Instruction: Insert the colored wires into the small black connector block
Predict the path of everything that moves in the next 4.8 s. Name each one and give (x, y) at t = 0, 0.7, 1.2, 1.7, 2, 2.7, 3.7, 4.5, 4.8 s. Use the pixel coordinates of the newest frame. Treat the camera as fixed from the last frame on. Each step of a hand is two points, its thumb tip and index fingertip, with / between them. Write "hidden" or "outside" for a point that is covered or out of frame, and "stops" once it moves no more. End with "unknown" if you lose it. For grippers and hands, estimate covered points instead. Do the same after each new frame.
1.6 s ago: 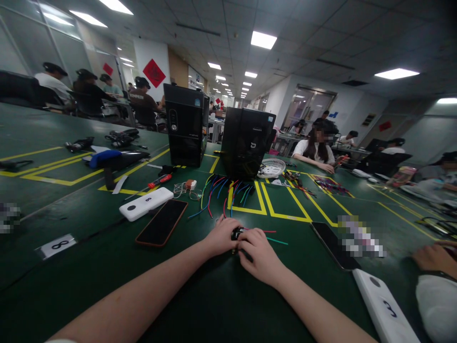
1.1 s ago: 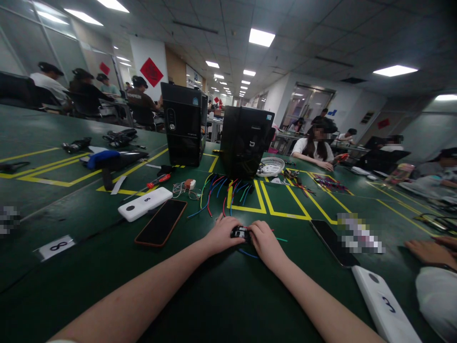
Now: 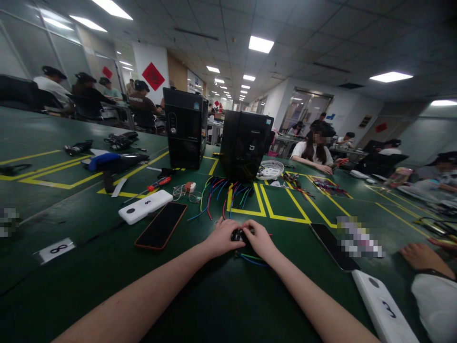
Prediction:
small black connector block: (240, 235) (241, 237) (240, 233) (241, 234) (239, 233) (281, 215) (300, 211) stops
red wire: (269, 234) (251, 219) (240, 265) (238, 262) hidden hidden hidden hidden hidden
green wire: (253, 257) (253, 257) (243, 255) (238, 257) (276, 255) hidden hidden hidden hidden
blue wire: (254, 263) (254, 263) (236, 265) (278, 257) hidden hidden hidden hidden hidden
left hand: (245, 246)/(243, 231) (245, 247)/(242, 233) (243, 239)/(243, 225) (244, 241)/(244, 227) (242, 240)/(243, 224) (242, 239)/(244, 214) (240, 238)/(245, 218) stops
right hand: (246, 229)/(242, 229) (253, 220)/(251, 220) (246, 261)/(242, 253) (249, 262)/(239, 251) (248, 252)/(239, 245) (280, 218)/(286, 220) (303, 206)/(302, 204) (302, 207)/(299, 205) (300, 207)/(296, 205)

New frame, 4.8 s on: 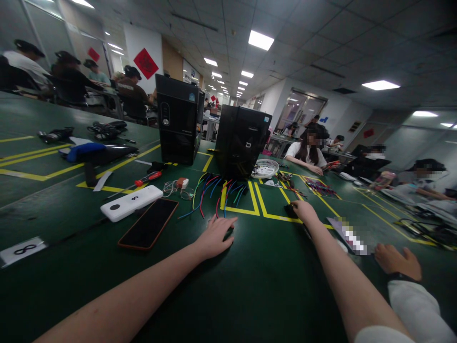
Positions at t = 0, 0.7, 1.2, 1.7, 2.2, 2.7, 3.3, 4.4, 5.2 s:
right hand: (294, 207)/(290, 204) (290, 206)/(289, 206) (300, 206)/(299, 207) (297, 210)/(294, 207) (296, 211)/(293, 209) (297, 202)/(300, 206) (297, 207)/(296, 210) (282, 207)/(284, 207) (293, 205)/(292, 207)

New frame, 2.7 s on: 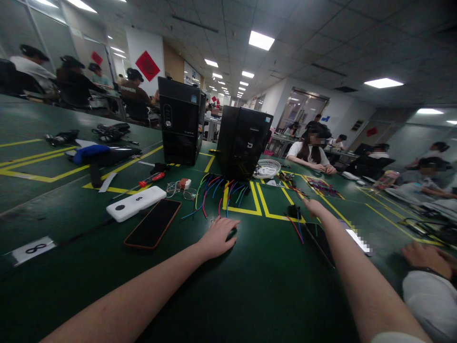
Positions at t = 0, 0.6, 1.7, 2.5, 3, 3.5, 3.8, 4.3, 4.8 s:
small black connector block: (293, 212) (293, 212) (287, 212) (291, 211) (241, 235) (237, 236) (237, 237) (237, 237) (241, 238)
red wire: (296, 230) (296, 230) hidden hidden hidden (280, 249) (279, 248) (276, 244) (247, 253)
green wire: (316, 230) hidden hidden hidden hidden hidden (284, 252) (282, 246) (283, 243)
blue wire: (301, 231) (301, 231) hidden hidden (287, 255) (285, 253) hidden hidden hidden
left hand: (236, 239)/(242, 223) (236, 238)/(241, 225) (236, 239)/(242, 227) (236, 240)/(241, 227) (239, 245)/(242, 225) (241, 246)/(241, 233) stops
right hand: (299, 202)/(302, 206) (300, 207)/(298, 210) (284, 207)/(286, 207) (295, 205)/(294, 207) (247, 239)/(240, 235) (246, 250)/(238, 238) (248, 242)/(242, 237) (248, 244)/(243, 244) (254, 239)/(248, 236)

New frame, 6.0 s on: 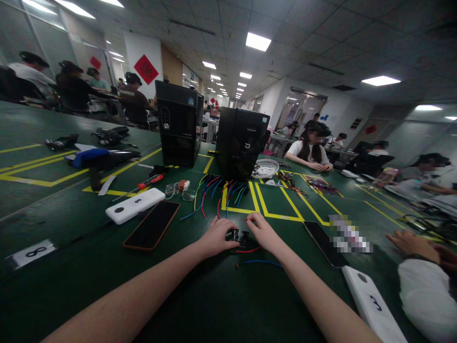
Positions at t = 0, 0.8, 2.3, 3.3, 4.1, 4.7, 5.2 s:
small black connector block: (237, 237) (239, 236) (239, 236) (290, 210) (296, 210) stops
red wire: (248, 251) (271, 250) (238, 248) hidden hidden hidden hidden
blue wire: (260, 262) (242, 264) hidden hidden hidden hidden hidden
right hand: (248, 223)/(247, 224) (250, 262)/(239, 253) (247, 252)/(244, 252) (289, 208)/(295, 212) (300, 204)/(299, 203) (299, 205)/(296, 203) (301, 209)/(298, 210)

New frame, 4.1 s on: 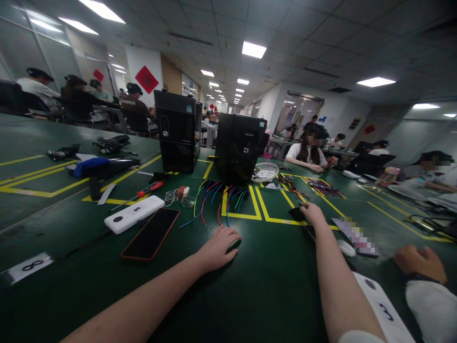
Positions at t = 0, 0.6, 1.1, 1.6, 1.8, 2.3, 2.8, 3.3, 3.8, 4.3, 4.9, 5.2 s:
right hand: (301, 207)/(300, 205) (300, 208)/(298, 206) (303, 212)/(300, 213) (302, 208)/(299, 209) (300, 210)/(297, 210) (297, 215)/(294, 214) (296, 205)/(294, 205) (296, 205)/(296, 208) (297, 205)/(297, 208) (296, 207)/(293, 207) (293, 211)/(291, 209) (302, 209)/(301, 207)

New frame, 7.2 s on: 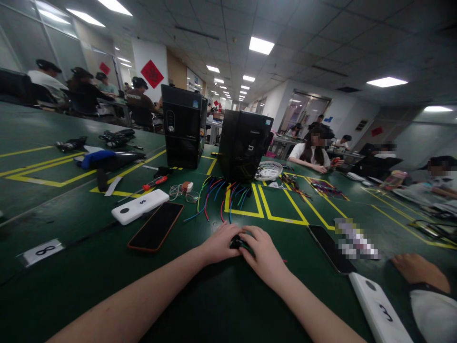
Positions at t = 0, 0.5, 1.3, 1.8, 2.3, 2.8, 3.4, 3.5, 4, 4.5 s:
red wire: (283, 261) (282, 253) (278, 243) (276, 238) (273, 237) (265, 263) (262, 262) (259, 261) (238, 267) hidden
green wire: (246, 246) (241, 243) (250, 260) (248, 260) (244, 259) (259, 265) (249, 263) (247, 267) (238, 263) hidden
right hand: (244, 248)/(237, 236) (247, 244)/(239, 236) (251, 238)/(247, 232) (251, 235)/(247, 236) (244, 241)/(240, 234) (256, 227)/(253, 227) (271, 264)/(264, 266) (266, 262)/(262, 264) (240, 263)/(235, 257) (248, 265)/(238, 258)

